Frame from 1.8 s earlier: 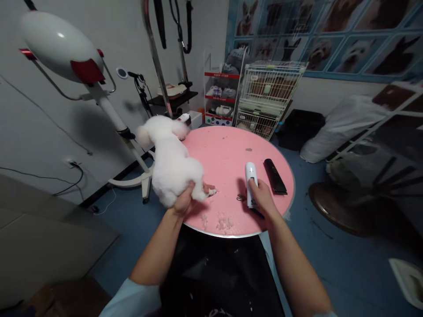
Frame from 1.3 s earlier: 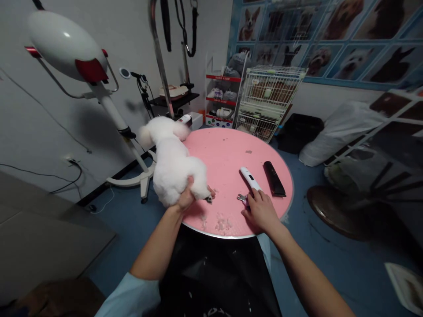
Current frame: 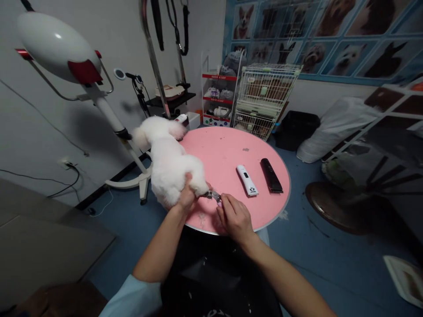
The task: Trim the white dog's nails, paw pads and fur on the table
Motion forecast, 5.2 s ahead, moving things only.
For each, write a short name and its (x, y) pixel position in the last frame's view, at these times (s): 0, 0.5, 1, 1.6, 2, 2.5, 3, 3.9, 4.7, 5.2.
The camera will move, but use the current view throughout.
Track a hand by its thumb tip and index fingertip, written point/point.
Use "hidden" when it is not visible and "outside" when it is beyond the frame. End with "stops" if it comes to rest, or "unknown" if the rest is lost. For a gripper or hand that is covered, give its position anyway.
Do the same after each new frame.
pink and blue nail clippers: (218, 202) (221, 214) (217, 217) (216, 214) (214, 214) (215, 216) (213, 215) (215, 214) (215, 214) (217, 218)
right hand: (220, 206)/(218, 194) (218, 212)/(214, 208) (215, 221)/(208, 219) (212, 219)/(210, 223) (212, 220)/(213, 225) (212, 223)/(209, 225) (210, 222)/(209, 225) (209, 218)/(213, 224) (211, 217)/(211, 223) (211, 222)/(211, 226)

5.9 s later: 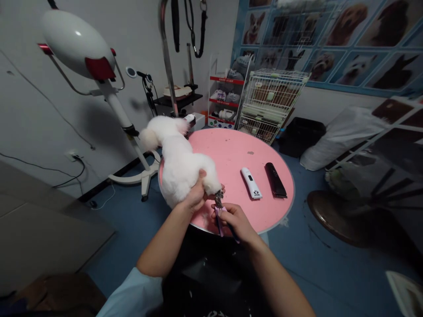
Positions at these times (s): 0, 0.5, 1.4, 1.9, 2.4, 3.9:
white and black electric trimmer: (251, 184) (251, 184) (251, 184) (262, 181) (264, 229) (222, 231)
pink and blue nail clippers: (220, 210) (221, 210) (230, 213) (235, 215) stops
left hand: (200, 167)/(220, 185) (199, 166)/(220, 184) (203, 168)/(218, 177) (212, 167)/(215, 179) stops
right hand: (216, 212)/(213, 217) (217, 212)/(215, 218) (232, 207)/(234, 203) (263, 178)/(252, 183) (242, 224)/(251, 213) (215, 223)/(224, 218)

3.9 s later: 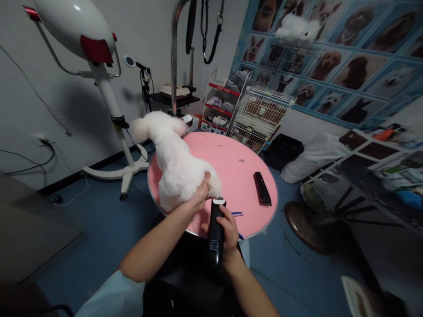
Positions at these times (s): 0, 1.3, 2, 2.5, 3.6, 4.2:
white fluffy dog: (177, 160) (178, 155) (186, 155) (187, 153) (187, 148) (187, 147)
white and black electric trimmer: (216, 234) hidden (249, 230) (248, 242) (251, 200) (252, 205)
left hand: (208, 169)/(211, 183) (194, 187)/(193, 185) (204, 186)/(203, 183) (209, 185)/(207, 182) (218, 171)/(218, 172) (215, 171)/(216, 173)

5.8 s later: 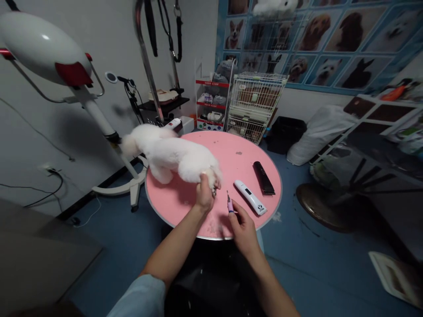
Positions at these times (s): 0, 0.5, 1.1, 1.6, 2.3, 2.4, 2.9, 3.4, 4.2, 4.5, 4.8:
pink and blue nail clippers: (230, 205) (224, 205) (225, 204) (222, 208) (222, 204) (221, 203) (218, 203) (220, 205) (220, 205) (221, 206) (220, 209)
left hand: (206, 171)/(213, 178) (218, 188)/(218, 188) (218, 190)/(218, 189) (212, 181)/(215, 175) (212, 185)/(209, 192) (211, 186)/(209, 192) (211, 185)/(209, 192) (214, 184)/(210, 192) (215, 184)/(213, 189) (216, 181)/(216, 186) (219, 180)/(218, 184)
right hand: (229, 212)/(229, 200) (223, 212)/(227, 196) (223, 211)/(225, 197) (220, 214)/(222, 199) (220, 212)/(223, 195) (219, 210)/(221, 194) (216, 210)/(219, 195) (218, 211)/(221, 196) (218, 212)/(220, 198) stops

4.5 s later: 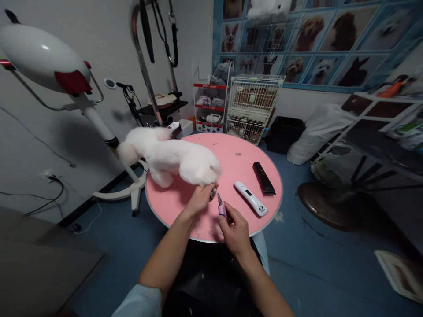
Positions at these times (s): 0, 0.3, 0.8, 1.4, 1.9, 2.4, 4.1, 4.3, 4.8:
white fluffy dog: (171, 154) (171, 155) (171, 154) (170, 155) (170, 150) (168, 151) (175, 145) stops
white and black electric trimmer: (251, 199) (251, 199) (251, 199) (251, 199) (243, 195) (228, 191) (232, 180) stops
pink and blue nail clippers: (221, 209) (221, 211) (219, 207) (223, 216) (218, 207) (218, 207) (238, 199) (233, 202) (213, 162)
left hand: (217, 183)/(216, 188) (219, 182)/(218, 186) (220, 181)/(219, 184) (194, 192)/(190, 196) (208, 159)/(205, 157) (162, 167)/(164, 171) (196, 171)/(192, 174) (196, 171)/(194, 178) (205, 167)/(205, 172)
right hand: (221, 215)/(222, 202) (219, 217)/(223, 202) (218, 214)/(223, 199) (229, 216)/(230, 207) (236, 196)/(238, 198) (226, 190)/(226, 195) (241, 205)/(242, 187) (237, 211)/(238, 199) (204, 170)/(209, 167)

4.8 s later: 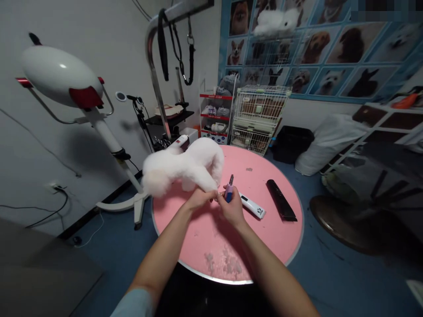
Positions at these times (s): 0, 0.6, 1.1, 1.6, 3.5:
pink and blue nail clippers: (229, 188) (221, 196) (219, 199) stops
left hand: (219, 190)/(217, 193) (216, 191)/(217, 188) (213, 188)/(212, 187) stops
right hand: (217, 193)/(222, 189) (218, 205)/(219, 186) (216, 208)/(219, 188) (216, 207)/(219, 189) (213, 207)/(212, 195)

